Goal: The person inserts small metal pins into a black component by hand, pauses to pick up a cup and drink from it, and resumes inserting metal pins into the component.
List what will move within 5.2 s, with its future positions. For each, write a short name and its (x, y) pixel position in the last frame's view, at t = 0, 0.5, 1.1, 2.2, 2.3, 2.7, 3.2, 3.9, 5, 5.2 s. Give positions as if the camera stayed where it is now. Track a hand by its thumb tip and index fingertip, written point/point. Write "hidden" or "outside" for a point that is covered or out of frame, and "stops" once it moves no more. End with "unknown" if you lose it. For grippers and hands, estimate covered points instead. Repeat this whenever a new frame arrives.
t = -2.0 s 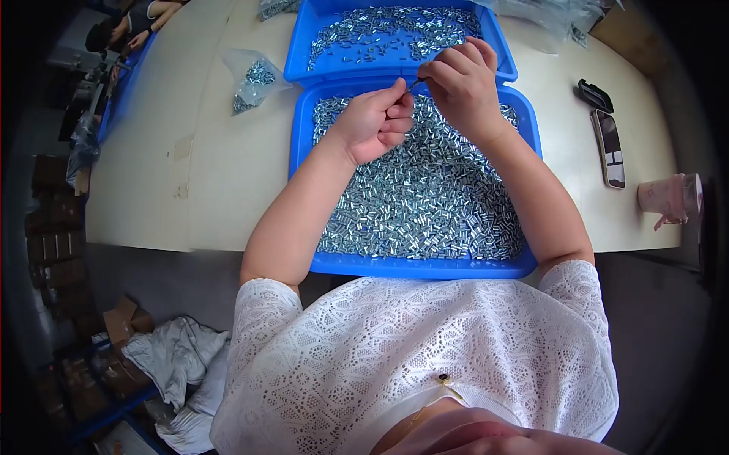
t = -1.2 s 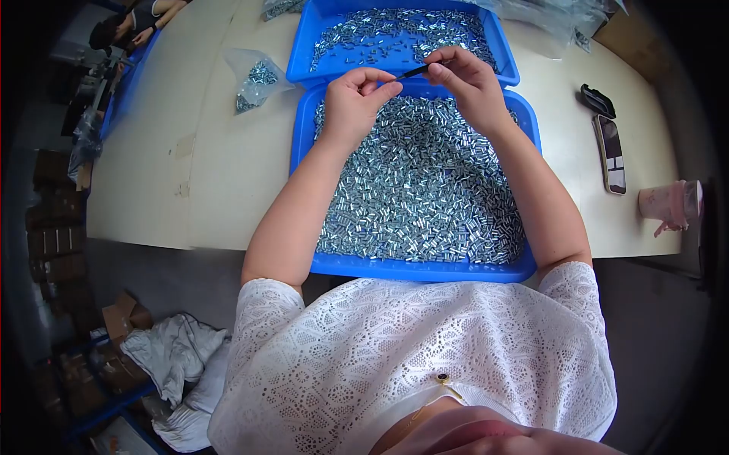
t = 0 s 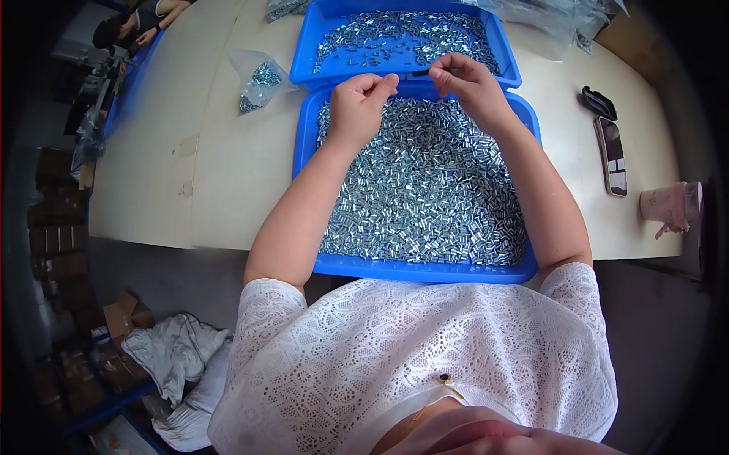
black rod-shaped component with metal tip: (423, 74) (422, 73) (417, 79) (410, 78) (409, 80) (412, 75) (408, 73) (407, 75) (423, 95) (425, 99)
left hand: (399, 80)/(394, 90) (380, 82)/(392, 78) (385, 80)/(397, 81) (382, 75)/(387, 76) (382, 75)/(387, 75) (381, 73)/(389, 68) (378, 70)/(384, 67) (382, 71)/(386, 71) (398, 90)/(394, 96) (398, 90)/(393, 98)
right hand: (431, 70)/(431, 75) (430, 73)/(430, 70) (425, 80)/(426, 78) (415, 80)/(413, 77) (415, 79)/(413, 78) (421, 72)/(417, 78) (418, 75)/(411, 81) (420, 70)/(415, 91) (416, 100)/(415, 94) (423, 100)/(421, 90)

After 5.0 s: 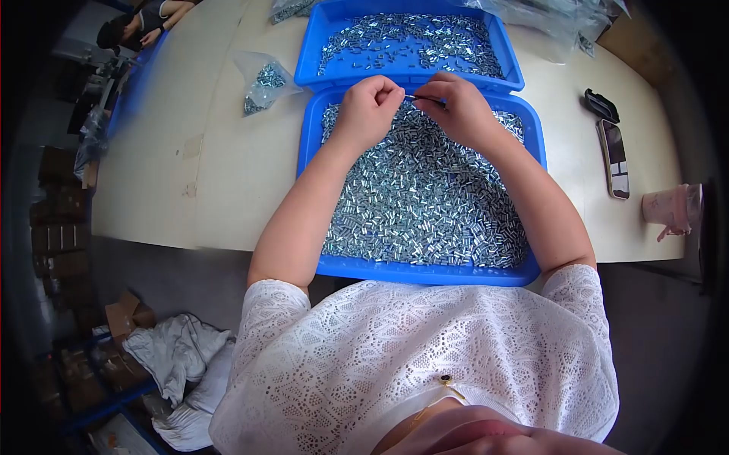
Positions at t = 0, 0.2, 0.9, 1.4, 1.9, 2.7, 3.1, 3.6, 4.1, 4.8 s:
black rod-shaped component with metal tip: (427, 98) (429, 102) (418, 77) (421, 83) (414, 85) (420, 83) (415, 86) (419, 86) (424, 85) (428, 86)
left hand: (401, 92)/(397, 99) (402, 92)/(397, 101) (393, 81)/(398, 89) (393, 82)/(395, 86) (389, 80)/(390, 85) (392, 83)/(389, 85) (393, 86)/(390, 86) (385, 85)/(382, 84) (406, 93)/(401, 92) (406, 96)/(399, 92)
right hand: (420, 103)/(419, 96) (427, 103)/(424, 93) (432, 76)/(426, 68) (427, 76)/(432, 82) (423, 84)/(421, 86) (428, 82)/(424, 84) (423, 86)/(423, 82) (431, 81)/(432, 96) (427, 79)/(429, 90) (429, 73)/(429, 93)

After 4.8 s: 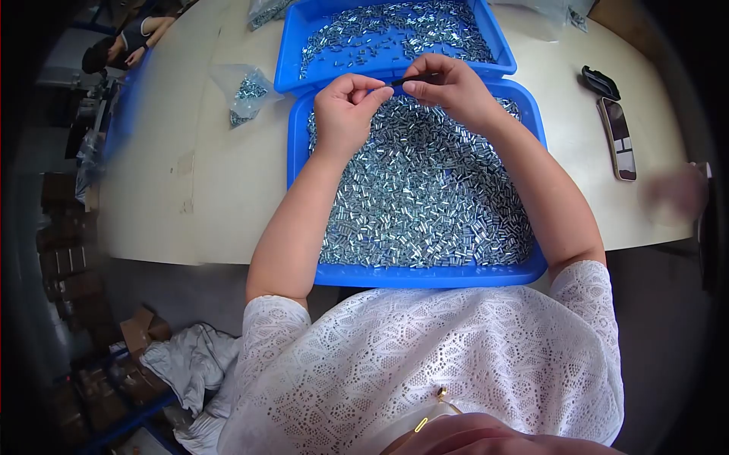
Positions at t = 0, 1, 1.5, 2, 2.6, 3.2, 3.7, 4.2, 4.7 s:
left hand: (389, 92)/(380, 89) (389, 83)/(385, 93) (391, 94)/(377, 89) (387, 89)/(378, 88) (384, 85)/(379, 90) (363, 90)/(370, 76) (361, 85)/(372, 87) (375, 83)/(371, 71) (379, 83)/(367, 71)
right hand: (409, 65)/(412, 86) (408, 80)/(410, 80) (407, 83)/(408, 83) unknown

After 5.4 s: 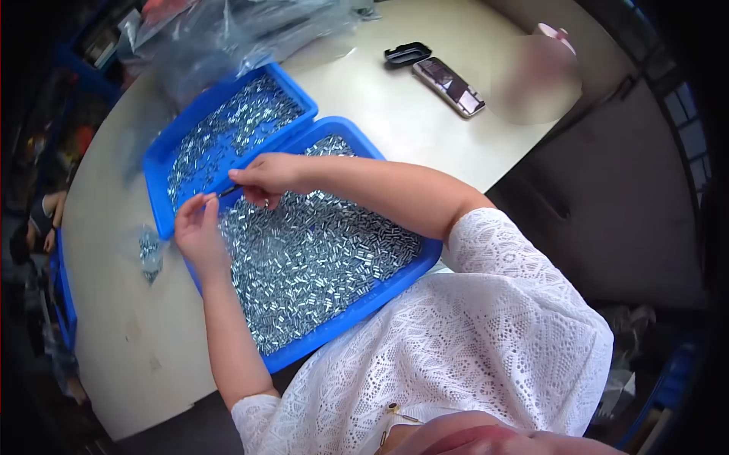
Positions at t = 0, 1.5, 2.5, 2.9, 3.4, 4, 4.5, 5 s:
pink cup with lid and straw: (539, 67) (554, 63) (492, 247) (477, 280) (474, 280) (471, 277) (477, 274) (536, 77)
left hand: (211, 201)/(199, 195) (203, 203)/(197, 203) stops
right hand: (230, 178)/(249, 201) (556, 36)/(567, 32) (567, 278)/(583, 201) (580, 324)/(586, 273) (559, 314)/(576, 273) (572, 312)/(572, 262) (568, 290)/(579, 221) (553, 60)/(576, 48)

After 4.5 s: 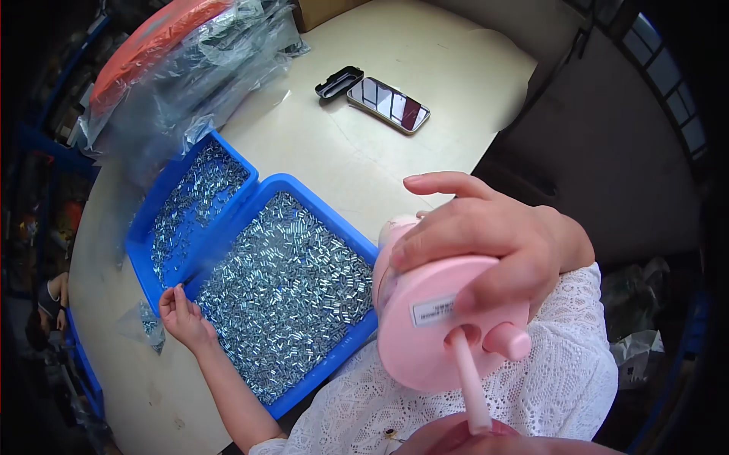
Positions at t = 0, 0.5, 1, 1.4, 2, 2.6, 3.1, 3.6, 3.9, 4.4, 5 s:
black rod-shaped component with metal tip: hidden hidden (194, 278) (196, 276) (197, 277) (200, 275) (202, 274) (204, 271) (200, 262) (209, 257) (211, 261)
pink cup with lid and straw: (441, 305) (479, 63) (484, 61) stops
right hand: (483, 363)/(466, 306) (478, 44)/(503, 20) (478, 33)/(506, 24) (496, 10)/(502, 8) outside (478, 7)/(501, 18) outside (215, 279)/(205, 266) (207, 263)/(198, 259) (206, 261)/(211, 255) (211, 264)/(211, 259)

